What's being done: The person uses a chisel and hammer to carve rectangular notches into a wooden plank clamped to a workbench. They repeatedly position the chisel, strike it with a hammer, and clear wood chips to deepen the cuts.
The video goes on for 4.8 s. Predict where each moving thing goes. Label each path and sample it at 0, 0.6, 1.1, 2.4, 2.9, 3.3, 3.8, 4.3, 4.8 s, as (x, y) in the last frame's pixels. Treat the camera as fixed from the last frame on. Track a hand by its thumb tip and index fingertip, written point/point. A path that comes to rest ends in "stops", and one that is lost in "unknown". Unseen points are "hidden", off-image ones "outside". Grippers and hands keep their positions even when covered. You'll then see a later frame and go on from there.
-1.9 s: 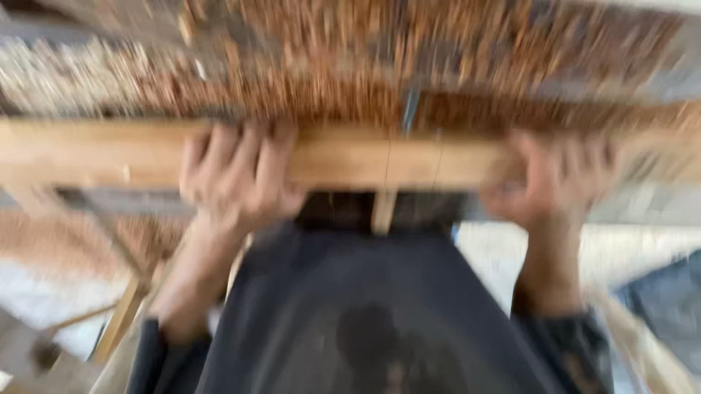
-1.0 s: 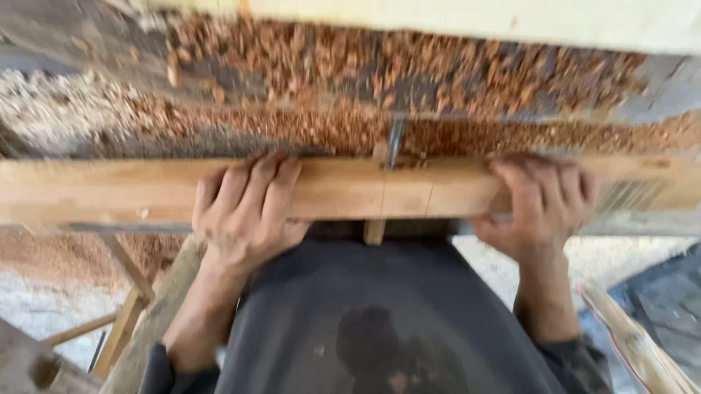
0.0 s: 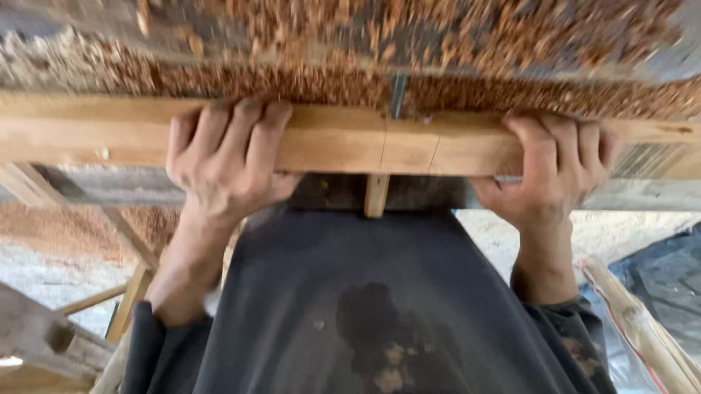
long wooden plank with slots: (318, 139) (316, 132) (313, 132) (307, 152) (309, 155) (298, 137) (306, 152) (307, 144) (309, 137)
left hand: (295, 137)/(277, 106) (302, 130)/(275, 89) (292, 134)/(268, 96) (287, 141)/(265, 104) (263, 144)/(263, 107) (256, 135)/(253, 100) (258, 139)/(256, 108) (278, 149)/(254, 113) (271, 142)/(264, 104)
right hand: (485, 150)/(516, 127) (474, 145)/(514, 124) (470, 148)/(508, 126) (469, 158)/(494, 140) (462, 165)/(493, 140) (465, 165)/(486, 137) (456, 153)/(493, 131) (458, 158)/(488, 131) (463, 156)/(501, 126)

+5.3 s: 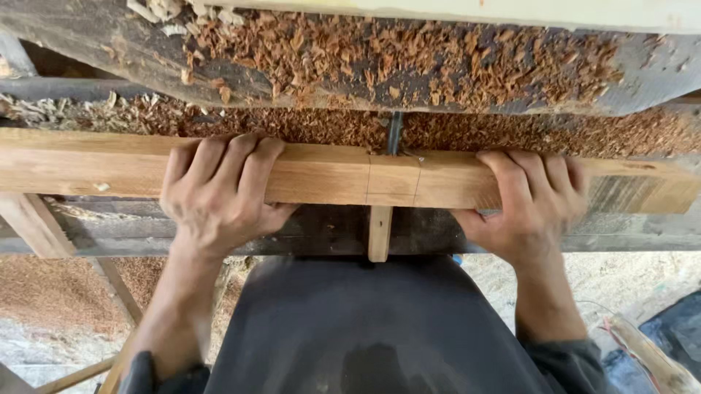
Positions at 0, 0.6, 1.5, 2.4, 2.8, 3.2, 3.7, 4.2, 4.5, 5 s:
long wooden plank with slots: (312, 174) (297, 212) (330, 188) (309, 237) (306, 217) (303, 201) (300, 201) (305, 200) (306, 196) (307, 186)
left hand: (284, 170)/(265, 138) (256, 187)/(253, 165) (309, 182)/(290, 155) (283, 239)/(268, 234) (282, 222)/(267, 195) (274, 194)/(265, 164) (267, 190)/(265, 163) (274, 190)/(267, 164) (274, 183)/(267, 156) (277, 177)/(264, 150)
right hand: (460, 186)/(491, 160) (437, 215)/(467, 178) (482, 192)/(502, 168) (445, 240)/(462, 240) (431, 227)/(460, 210) (429, 218)/(457, 192) (433, 219)/(460, 193) (444, 211)/(465, 191) (442, 210)/(468, 188) (447, 193)/(469, 168)

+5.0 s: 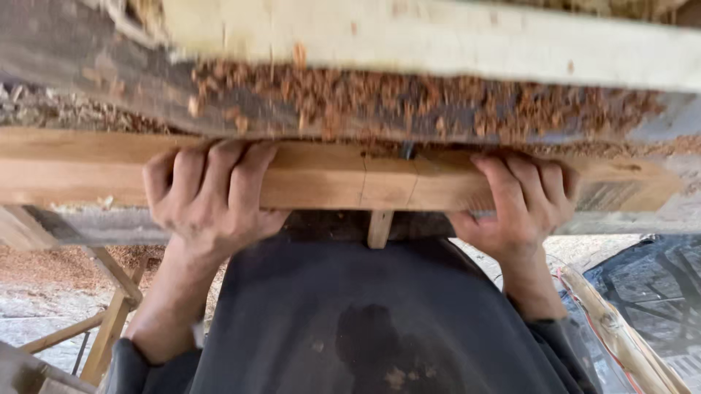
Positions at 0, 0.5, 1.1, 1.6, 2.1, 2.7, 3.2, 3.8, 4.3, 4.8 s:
long wooden plank with slots: (309, 176) (295, 200) (502, 209) (463, 234) (473, 202) (478, 195) (490, 190) (500, 182) (495, 194) (498, 190)
left hand: (275, 167)/(260, 137) (195, 231)/(108, 185) (199, 217)/(212, 212) (241, 228)/(263, 198) (292, 201)/(318, 179) (288, 190)/(318, 176) (291, 178)/(319, 166) (298, 152)/(316, 145) (311, 192)/(331, 187) (315, 188)/(331, 183)
right hand: (455, 184)/(482, 160) (528, 196)/(552, 181) outside (414, 243)/(460, 197) (448, 213)/(494, 182) (456, 210)/(497, 179) (457, 198)/(501, 166) (455, 200)/(504, 159) (464, 211)/(503, 174) (467, 209)/(509, 172)

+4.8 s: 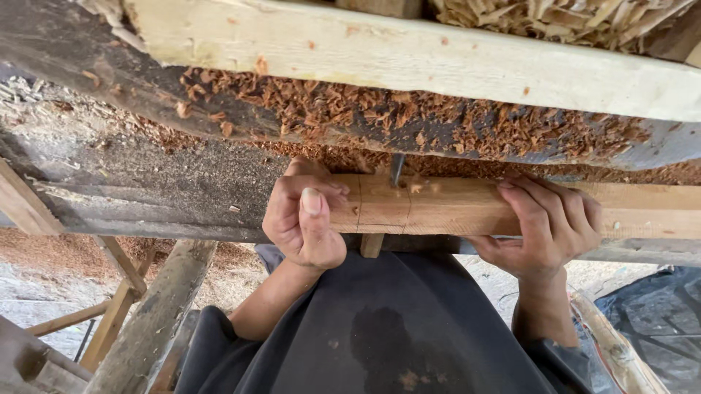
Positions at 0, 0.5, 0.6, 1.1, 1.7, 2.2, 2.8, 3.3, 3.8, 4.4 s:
left hand: (310, 194)/(327, 190) (310, 178)/(327, 175) (308, 175)/(324, 172) (323, 200)/(340, 196) (324, 198)/(341, 190) (321, 182)/(338, 179) (334, 200)/(351, 195) (333, 201)/(348, 196) (324, 185)/(341, 179) (333, 187)/(349, 185)
right hand: (463, 225)/(507, 191) (467, 215)/(514, 181) (468, 211)/(516, 176) (470, 227)/(512, 192) (474, 226)/(516, 190) (481, 219)/(526, 180) (478, 228)/(517, 194) (475, 225)/(519, 194) (482, 219)/(525, 181) (483, 223)/(525, 185)

